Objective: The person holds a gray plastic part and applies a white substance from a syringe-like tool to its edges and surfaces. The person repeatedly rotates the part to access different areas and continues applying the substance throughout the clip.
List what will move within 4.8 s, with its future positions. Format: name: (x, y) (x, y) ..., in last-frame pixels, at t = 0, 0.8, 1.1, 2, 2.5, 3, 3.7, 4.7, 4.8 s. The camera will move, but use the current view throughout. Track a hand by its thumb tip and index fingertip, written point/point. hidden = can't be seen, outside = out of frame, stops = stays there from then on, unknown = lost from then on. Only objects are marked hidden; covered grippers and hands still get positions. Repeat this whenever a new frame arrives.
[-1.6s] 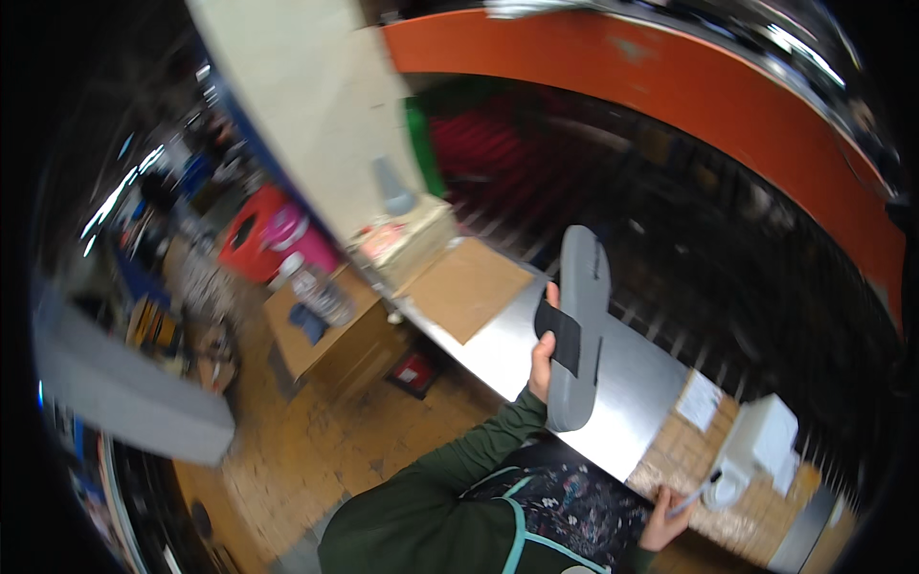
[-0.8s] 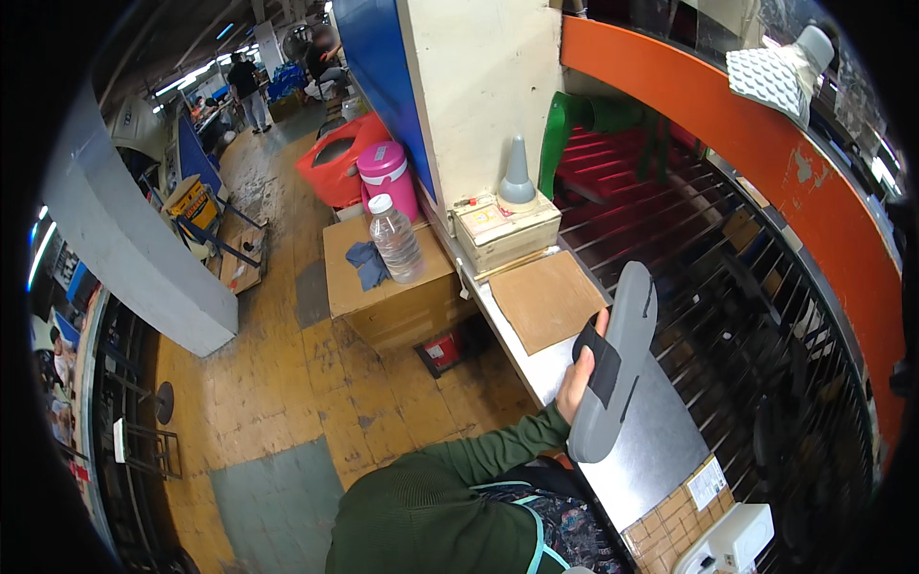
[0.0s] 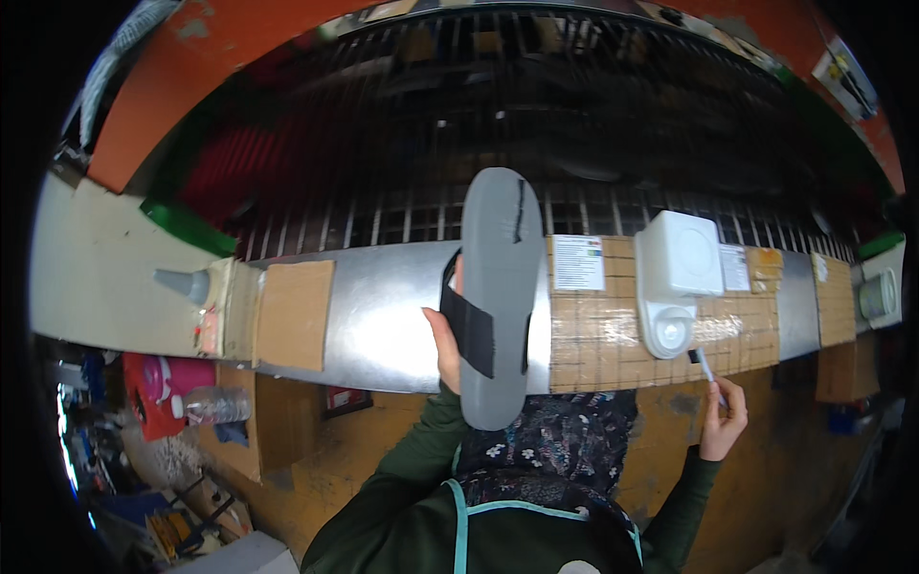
gray sandal with black strap: (497, 298) (496, 299) (481, 266) (568, 158) stops
gray sandal with black strap: hidden hidden hidden (401, 168) (383, 162) (375, 170) (455, 273) stops
small white brush with dark bristles: (707, 369) (690, 334) (697, 325) (679, 338) (677, 343) (677, 342) (681, 339) stops
left hand: (417, 305)/(462, 252) (411, 326)/(423, 272) (390, 319)/(392, 272) (386, 144)/(396, 145) (378, 116)/(390, 120) (357, 128)/(393, 121) (423, 301)/(443, 270) (479, 304)/(469, 259) (479, 305)/(460, 261)
right hand: (717, 385)/(716, 384) (706, 355)/(712, 345) (703, 335)/(711, 329) (687, 350)/(686, 350) (685, 355)/(687, 354) (685, 358)/(688, 354) (692, 354)/(696, 356) (701, 355)/(706, 352) (699, 356)/(704, 353)

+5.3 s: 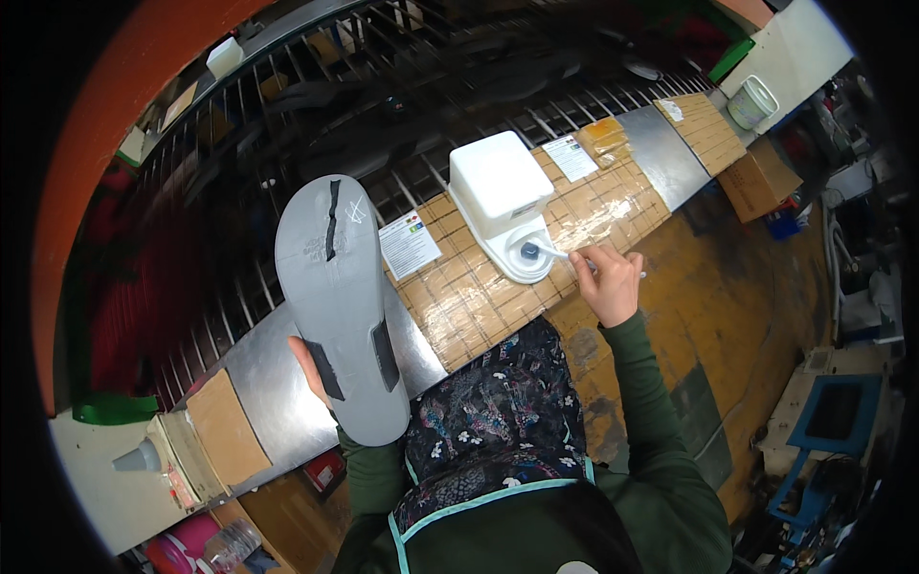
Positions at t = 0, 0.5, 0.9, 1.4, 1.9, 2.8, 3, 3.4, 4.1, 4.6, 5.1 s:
gray sandal with black strap: (342, 310) (405, 309) (417, 300) (411, 312) (403, 323) (409, 321) (410, 320) (407, 317) (404, 310) (397, 299) (388, 297)
small white brush with dark bristles: (554, 254) (560, 255) (463, 282) (434, 240) (436, 199) (449, 232) (452, 235) (451, 244) (444, 258) (438, 272) (437, 300)
left hand: (313, 343)/(322, 299) (343, 329)/(389, 286) (357, 351)/(403, 279) (369, 391)/(402, 301) (371, 400)/(404, 336) (369, 396)/(406, 308) (371, 382)/(410, 313) (362, 367)/(399, 297) (345, 333)/(387, 283) (336, 323)/(384, 265) (334, 320)/(382, 252)
right hand: (575, 256)/(580, 260) (574, 260)/(571, 261) (482, 293)/(480, 272) (453, 258)/(447, 240) (466, 206)/(460, 187) (476, 231)/(471, 211) (478, 236)/(475, 215) (478, 244)/(471, 223) (474, 252)/(464, 234) (469, 264)/(459, 246) (467, 274)/(456, 258)

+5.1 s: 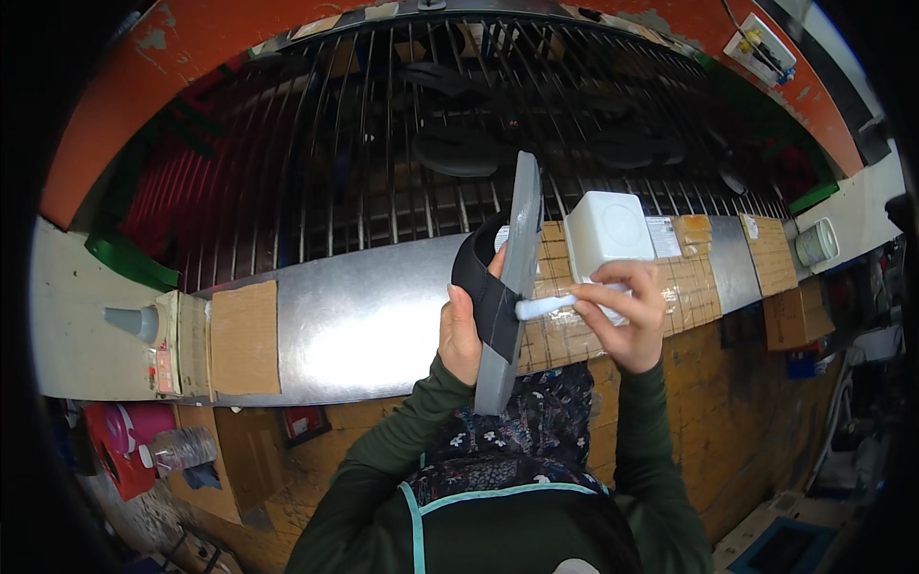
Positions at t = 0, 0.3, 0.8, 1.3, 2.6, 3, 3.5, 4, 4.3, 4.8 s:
gray sandal with black strap: (508, 284) (498, 297) (464, 289) (473, 290) (482, 277) (481, 273) stops
small white brush with dark bristles: (549, 304) (538, 260) (523, 327) (515, 315) (524, 305) (524, 311) (523, 320) (533, 304) (529, 314) (523, 343)
left hand: (460, 282)/(510, 246) (423, 289)/(485, 238) (398, 289)/(444, 237) (430, 292)/(455, 246) (439, 282)/(467, 236) (439, 275)/(464, 230) (437, 267)/(462, 220) (444, 271)/(467, 223) (443, 269)/(470, 224) (432, 261)/(479, 220)
right hand: (580, 294)/(582, 276) (567, 271)/(568, 253) (537, 336)/(532, 321) (533, 330)/(534, 314) (547, 316)/(551, 298) (546, 320)/(551, 303) (547, 328)/(551, 311) (556, 316)/(563, 300) (553, 322)/(557, 306) (549, 338)/(550, 319)

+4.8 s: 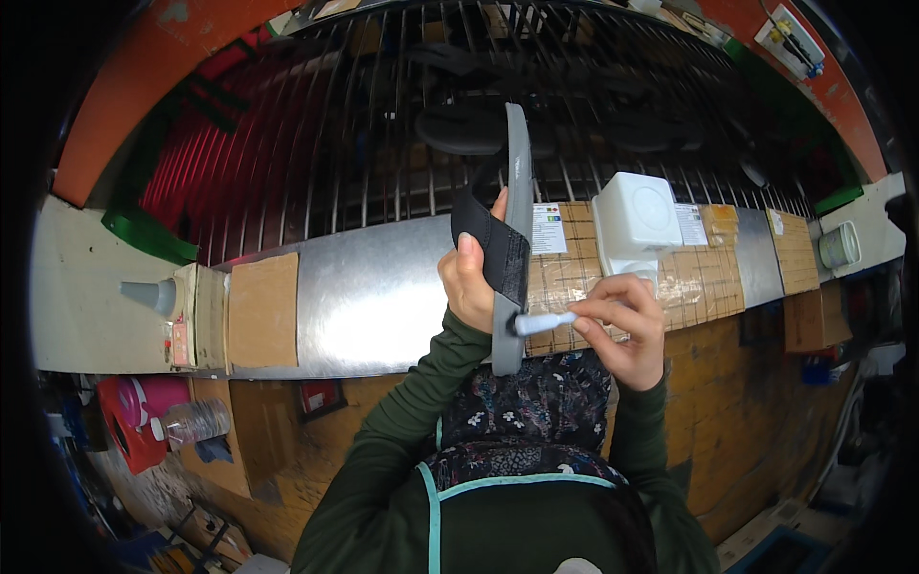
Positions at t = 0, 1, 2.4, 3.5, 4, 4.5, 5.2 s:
gray sandal with black strap: (510, 241) (489, 248) (497, 248) (498, 226) (517, 222) (539, 226) (563, 252)
small white brush with dark bristles: (549, 321) (573, 324) (567, 305) (580, 302) (596, 281) (609, 258) (604, 245)
left hand: (460, 233)/(509, 195) (521, 321)/(453, 191) (525, 343)/(475, 200) (521, 292)/(461, 159) (536, 266)/(477, 160) (547, 238)/(533, 193) (533, 230)/(579, 245)
right hand: (575, 318)/(577, 299) (586, 334)/(579, 322) (598, 312)/(598, 295) (609, 309)/(613, 293) (623, 291)/(630, 270) (636, 270)/(644, 248) (632, 254)/(637, 232)

